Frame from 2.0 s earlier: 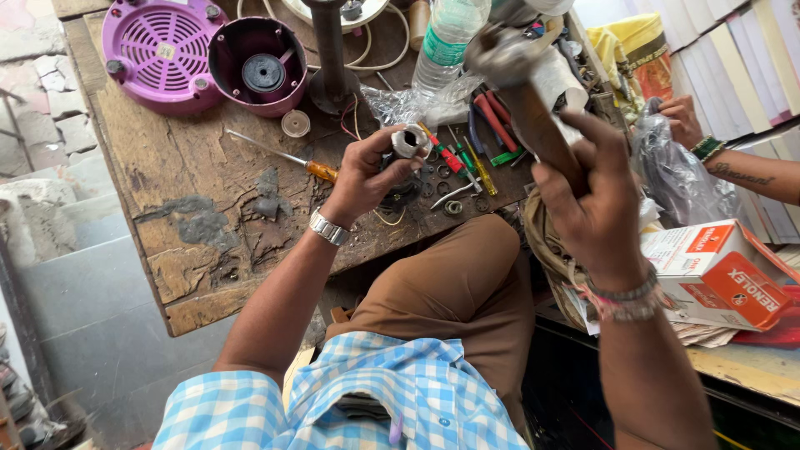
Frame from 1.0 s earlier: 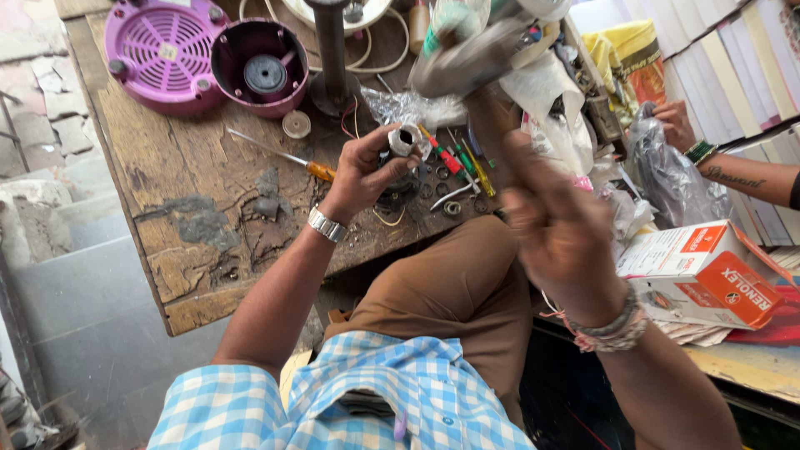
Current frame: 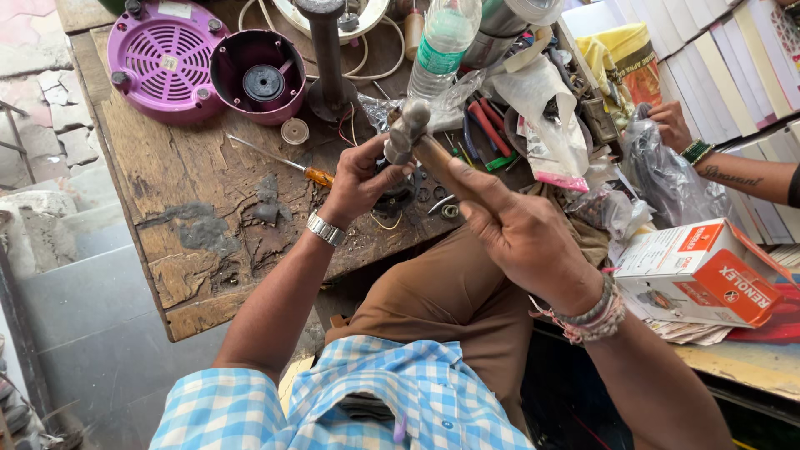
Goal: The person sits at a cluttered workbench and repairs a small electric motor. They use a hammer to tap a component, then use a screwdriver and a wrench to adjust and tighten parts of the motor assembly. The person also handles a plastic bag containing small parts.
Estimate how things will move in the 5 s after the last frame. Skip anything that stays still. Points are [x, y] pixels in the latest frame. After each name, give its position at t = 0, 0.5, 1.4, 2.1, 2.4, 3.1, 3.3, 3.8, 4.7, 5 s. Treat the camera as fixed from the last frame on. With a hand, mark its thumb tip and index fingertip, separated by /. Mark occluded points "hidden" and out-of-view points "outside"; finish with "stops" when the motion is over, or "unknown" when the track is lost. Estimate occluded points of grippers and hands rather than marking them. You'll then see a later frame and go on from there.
hammer with wooden handle: [431, 156] [433, 153] [490, 142] [484, 137] stops
steel socket tube: [395, 154] [397, 153] [390, 156] [405, 169] [495, 140] [506, 131] stops
small electric motor: [394, 196] [394, 196] [394, 196] [381, 192] [397, 184] [389, 177] [386, 180] [402, 189] [373, 190] [374, 190]
left hand: [407, 171]/[409, 137] [406, 174]/[408, 140] [400, 175]/[403, 152] [393, 201]/[380, 144] [407, 204]/[383, 141] [399, 196]/[372, 135] [381, 192]/[334, 134] [390, 195]/[367, 171] [392, 221]/[341, 157] [393, 222]/[344, 159]
right hand: [466, 212]/[458, 162] [470, 213]/[463, 165] [503, 175]/[501, 153] [396, 178]/[400, 148] [504, 149]/[522, 133] [406, 217]/[423, 153] [391, 219]/[410, 152] [412, 224]/[430, 166] [411, 201]/[414, 180] [403, 188]/[402, 180]

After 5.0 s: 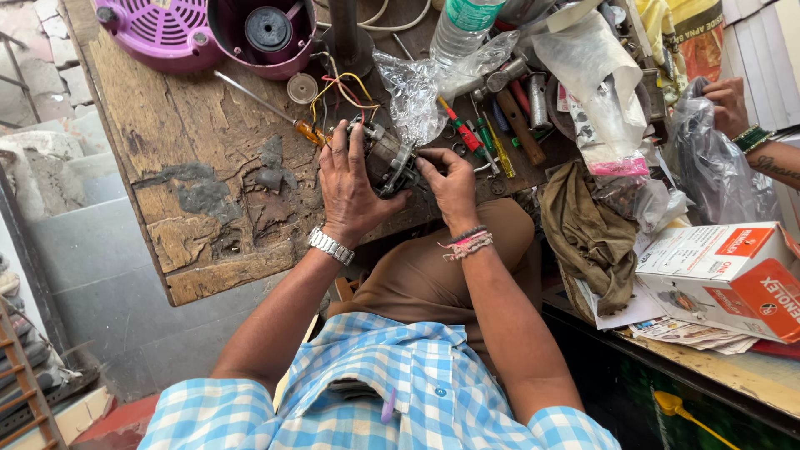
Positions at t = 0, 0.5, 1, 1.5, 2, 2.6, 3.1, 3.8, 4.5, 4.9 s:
small electric motor: [386, 160] [379, 161] [375, 163] [371, 159] [373, 153] stops
orange-handled screwdriver: [278, 111] [278, 111] [278, 111] [278, 111] [278, 111] [278, 111] [250, 138] [272, 152] stops
left hand: [404, 196]/[355, 125] [398, 198]/[350, 129] [393, 200]/[345, 132] [390, 192]/[330, 123] [392, 187]/[339, 112] [323, 142]/[295, 110] [275, 128]/[277, 115] [279, 187]/[256, 171] [378, 187]/[377, 172] [333, 185]/[333, 176]
right hand: [418, 159]/[417, 150] [412, 159]/[417, 155] [411, 160]/[415, 156] [412, 163]/[414, 152] [427, 169]/[412, 144] [440, 166]/[443, 140] [442, 164]/[446, 139] [445, 163]/[449, 140] [579, 179]/[588, 157] [711, 53]/[764, 26]

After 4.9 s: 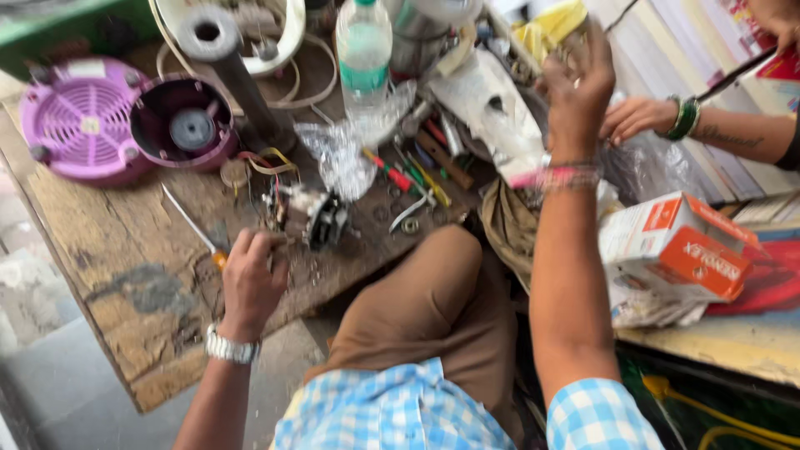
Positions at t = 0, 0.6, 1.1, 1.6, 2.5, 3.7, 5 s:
T-handle socket wrench: [418, 200] [418, 200] [418, 200] [416, 185] [248, 255] [198, 243] [204, 248]
red and green screwdriver: [385, 169] [385, 169] [385, 169] [385, 169] [385, 169] [385, 169] [392, 142]
left hand: [280, 254]/[278, 245] [240, 235]/[248, 221] [261, 226]/[243, 221] [320, 275]/[337, 248] [297, 268]/[283, 252] [227, 262]/[208, 236] [409, 223]/[398, 203]
right hand: [573, 65]/[607, 35] [443, 187]/[447, 171] [430, 201]/[431, 186] [431, 191]/[442, 186] [414, 229]/[420, 213] [444, 206]/[452, 190] [415, 151]/[417, 123]

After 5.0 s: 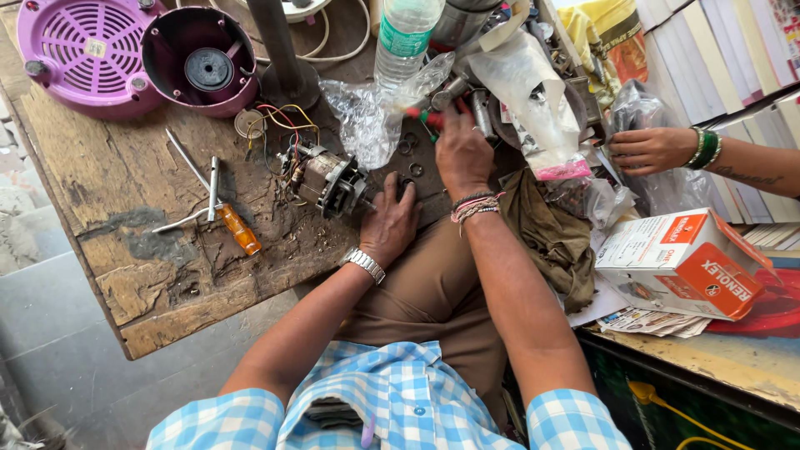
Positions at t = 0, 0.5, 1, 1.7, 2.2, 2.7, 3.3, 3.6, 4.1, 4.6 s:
red and green screwdriver: [419, 115] [432, 155] stops
bunch of metal washers and rings: [412, 165] [405, 156] [423, 174] [454, 186] [566, 143] [561, 115] [537, 108] [537, 108] hidden hidden
crumpled clear plastic bag: [364, 116] [364, 116] [364, 116] [364, 116] [364, 116] [364, 116] [367, 115] [449, 161] [517, 109] [530, 170]
plastic bag with pink strip: [532, 98] [532, 98] [532, 98] [532, 98] [532, 98] [532, 98] [532, 98] [532, 98] [515, 81] [522, 92]
left hand: [423, 202]/[414, 180] [407, 213]/[412, 195] [394, 211]/[400, 198] [451, 188]/[444, 174] [410, 207]/[406, 187] [312, 203]/[303, 187] [357, 121]/[361, 105] [434, 170]/[450, 135] [382, 142]/[377, 119] [417, 82]/[412, 76]
right hand: [439, 128]/[445, 99] [403, 149]/[416, 139] [415, 164]/[421, 152] [450, 152]/[442, 152] [592, 128]/[569, 111] [576, 100]/[553, 88] [407, 173]/[421, 132] [435, 165]/[451, 138] [502, 108]/[507, 89] [553, 156]/[546, 149]

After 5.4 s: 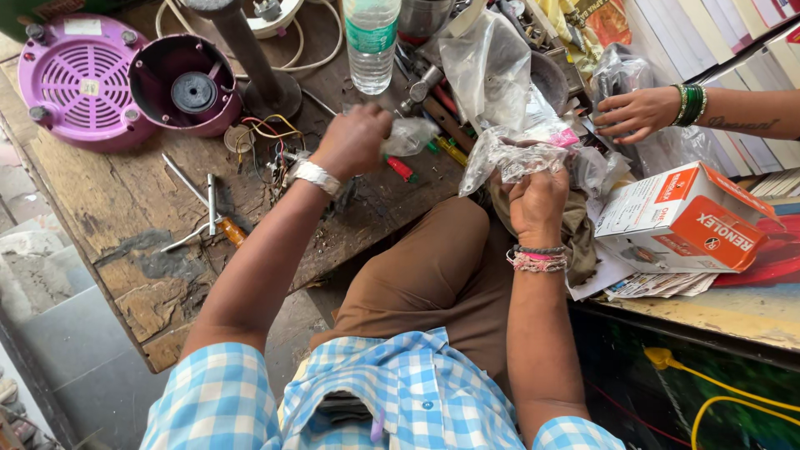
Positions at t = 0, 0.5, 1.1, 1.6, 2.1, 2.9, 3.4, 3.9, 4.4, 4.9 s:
T-handle socket wrench: [209, 215] [209, 215] [209, 215] [209, 215] [209, 215] [209, 215] [186, 250] [208, 237] [331, 217] [366, 224]
crumpled clear plastic bag: [515, 159] [474, 164] [591, 178] [522, 97] [508, 94] [516, 69] hidden hidden hidden hidden
narrow clear plastic wrapper: [410, 135] [435, 180] [576, 182] [508, 98] [499, 99] hidden hidden hidden hidden hidden
plastic bag with pink strip: [492, 77] [492, 77] [511, 84] [505, 54] [506, 63] [508, 75] stops
left hand: [382, 143]/[387, 126] [431, 164]/[438, 154] [468, 85]/[479, 51] [478, 43]/[478, 32] [498, 39]/[494, 40] [280, 130]/[268, 107] [243, 204]/[186, 189] [196, 212]/[183, 201] [293, 209]/[286, 207] [335, 207]/[328, 199]
right hand: [528, 160]/[524, 146] [469, 185]/[487, 144] [580, 187]/[609, 161] [513, 107]/[528, 86] [513, 92]/[511, 74] [497, 131]/[495, 118] [402, 158]/[400, 135] [366, 229]/[363, 212] [359, 247]/[363, 222] [374, 238]/[381, 205]

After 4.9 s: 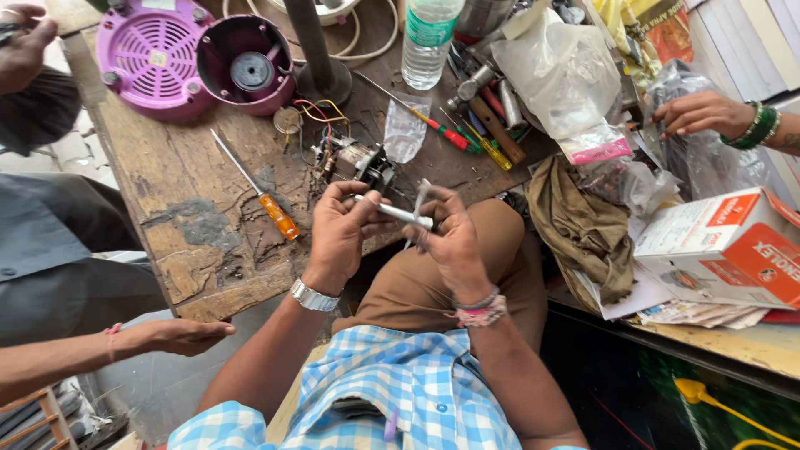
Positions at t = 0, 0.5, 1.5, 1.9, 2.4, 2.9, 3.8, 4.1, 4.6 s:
T-handle socket wrench: [402, 215] [416, 175] [413, 173] [415, 181] [413, 177] [415, 178] [415, 172] stops
left hand: [373, 195]/[367, 187] [382, 178]/[342, 115] [395, 181]/[373, 145] [394, 181]/[374, 151] [394, 181]/[375, 150] [394, 181]/[374, 150] stops
right hand: [408, 231]/[418, 199] [427, 184]/[434, 171] [432, 178]/[442, 153] [421, 200]/[419, 172] [423, 172]/[427, 191] [427, 199]/[427, 157] [426, 190]/[424, 163] [428, 169]/[443, 153] [427, 177]/[431, 166]

